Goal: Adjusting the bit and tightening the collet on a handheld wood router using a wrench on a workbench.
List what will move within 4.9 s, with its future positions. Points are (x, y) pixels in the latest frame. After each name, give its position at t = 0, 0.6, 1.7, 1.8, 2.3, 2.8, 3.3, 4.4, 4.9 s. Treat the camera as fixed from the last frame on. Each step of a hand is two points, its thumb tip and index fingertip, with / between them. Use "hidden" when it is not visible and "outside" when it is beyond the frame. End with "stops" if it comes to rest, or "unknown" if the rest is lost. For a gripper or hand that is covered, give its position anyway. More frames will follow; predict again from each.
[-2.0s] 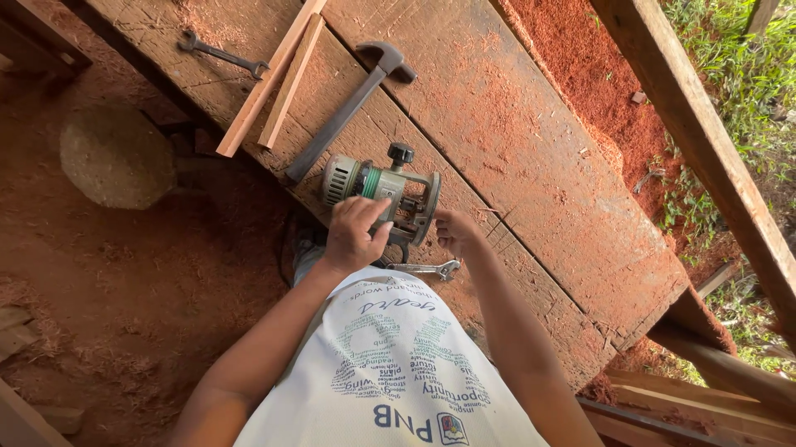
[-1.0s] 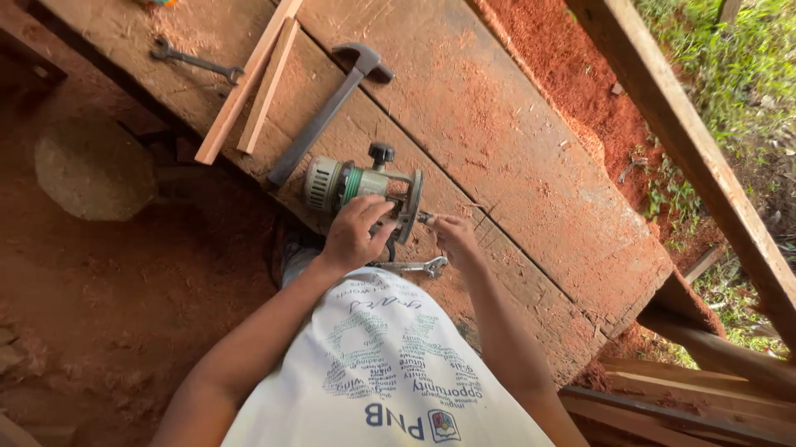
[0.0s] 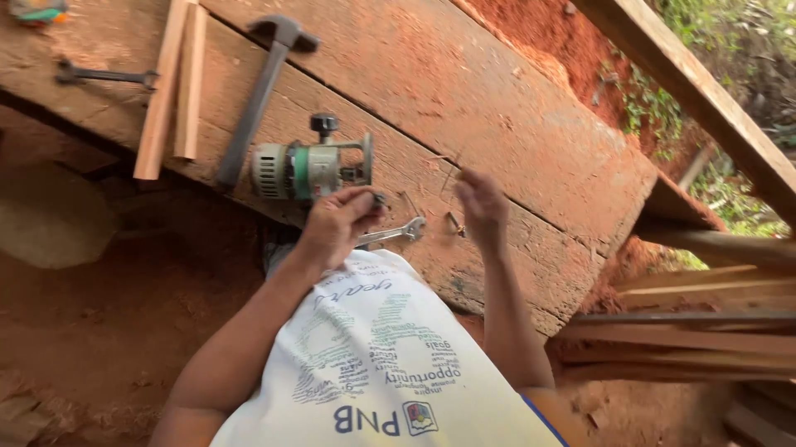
small dark metal collet: (378, 199) (383, 208) (385, 214) (383, 212) (389, 222) (393, 218) (395, 213) stops
yellow router bit: (456, 226) (447, 212) (405, 225) (404, 225) (398, 227) (402, 230) hidden hidden hidden
left hand: (369, 201)/(379, 198) (370, 201)/(383, 200) (380, 208)/(388, 209) (377, 206)/(385, 204) (385, 218)/(386, 209) (389, 218)/(390, 209) (389, 217)/(392, 208) (388, 213)/(397, 205) (390, 222)/(398, 201)
right hand: (459, 186)/(459, 173) (447, 221)/(444, 206) (394, 230)/(394, 221) (392, 231)/(392, 220) (394, 233)/(396, 215) (390, 242)/(400, 200) (405, 222)/(396, 204) (401, 226)/(402, 205) (410, 227)/(404, 211)

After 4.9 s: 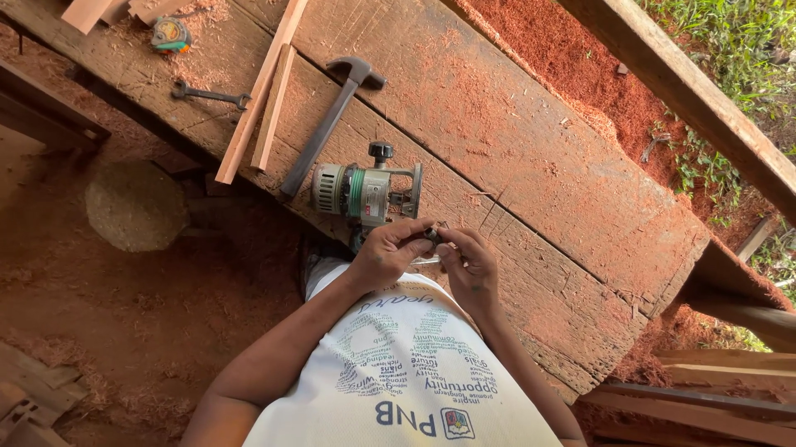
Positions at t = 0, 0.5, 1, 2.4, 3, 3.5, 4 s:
small dark metal collet: (430, 232) (433, 239) (433, 241) (431, 268) (427, 263) (441, 262) (442, 256)
yellow router bit: hidden (453, 253) (457, 255) (450, 268) (441, 263) hidden hidden
left hand: (424, 243)/(433, 224) (429, 246)/(436, 232) (430, 248)/(438, 237) (425, 279)/(427, 259) (421, 275)/(422, 256) (437, 274)/(437, 250) (442, 273)/(449, 252)
right hand: (442, 249)/(439, 233) (431, 261)/(438, 232) (439, 254)/(444, 238) (435, 275)/(439, 257) (432, 269)/(430, 251) (458, 270)/(443, 255) (464, 263)/(448, 244)

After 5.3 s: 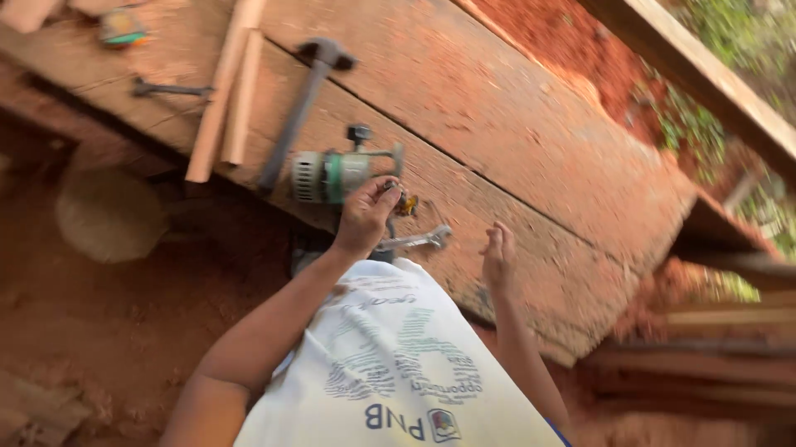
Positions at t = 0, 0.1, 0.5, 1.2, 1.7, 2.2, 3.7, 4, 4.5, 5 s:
small dark metal collet: (392, 190) (407, 201) (470, 259) hidden hidden hidden (463, 280) (459, 288) (458, 292) (460, 270)
yellow router bit: (405, 205) (419, 219) hidden hidden (500, 260) (498, 265) (441, 266) (435, 271) (432, 276) (437, 284)
left hand: (392, 192)/(399, 189) (414, 204)/(417, 201) (469, 261)/(475, 249) (467, 256)/(468, 246) (397, 230)/(401, 205) (401, 234)/(403, 212) (430, 273)/(443, 250) (423, 272)/(444, 257) (423, 294)/(438, 261) (437, 319)/(446, 265)
right hand: (497, 231)/(495, 221) (505, 249)/(506, 244) (463, 266)/(481, 251) (465, 254)/(472, 248) (508, 264)/(506, 263) (513, 271)/(508, 270) (475, 290)/(469, 268) (465, 300)/(463, 278) (468, 304)/(467, 282) (475, 274)/(475, 253)

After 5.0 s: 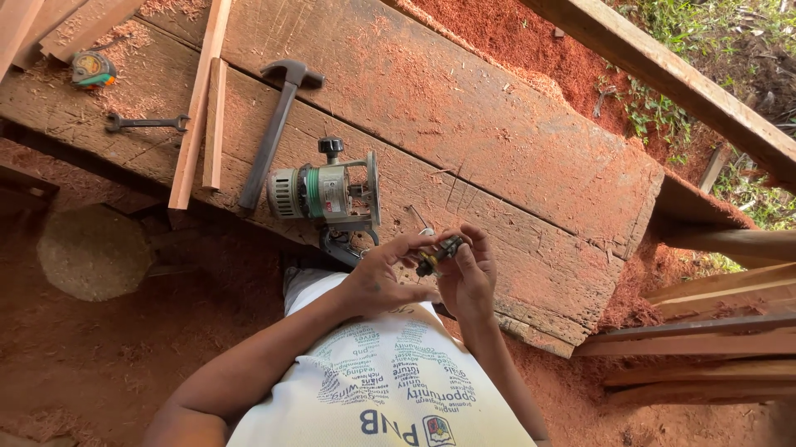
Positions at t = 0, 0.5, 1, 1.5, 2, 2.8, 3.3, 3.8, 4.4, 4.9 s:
small dark metal collet: (450, 246) (442, 252) (427, 241) (415, 222) (418, 221) (421, 221) (415, 200) (396, 189) hidden hidden
yellow router bit: (429, 261) (445, 274) (444, 251) (442, 225) (445, 224) (443, 226) (435, 196) (409, 185) (405, 192) (402, 192)
left hand: (431, 292)/(436, 240) (428, 259)/(440, 234) (425, 252)/(432, 237) (411, 231)/(414, 218) (414, 228)/(416, 218) (418, 229)/(420, 219) (365, 226)/(356, 208) (344, 232)/(331, 215) (375, 197)/(368, 198) (371, 199)/(365, 202)
right hand: (465, 248)/(463, 229) (456, 243)/(437, 239) (477, 217)/(432, 232) (427, 235)/(434, 211) (430, 231)/(435, 216) (429, 231)/(439, 220) (420, 203)/(431, 195) (393, 189)/(403, 179) (395, 194)/(401, 187) (391, 196)/(397, 185)

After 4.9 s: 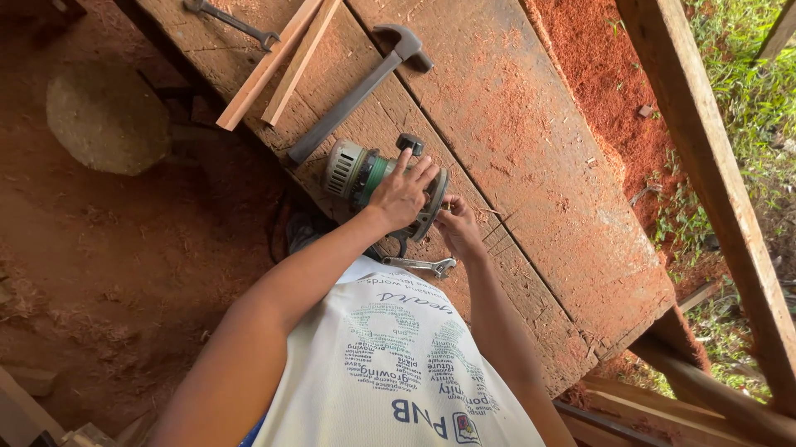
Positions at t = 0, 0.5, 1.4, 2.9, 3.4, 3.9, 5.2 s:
left hand: (416, 202)/(407, 202) (413, 199)/(409, 196) (396, 218)/(408, 189) (393, 165)/(394, 139) (418, 136)/(411, 114) (418, 138)/(415, 132) (413, 193)/(412, 184)

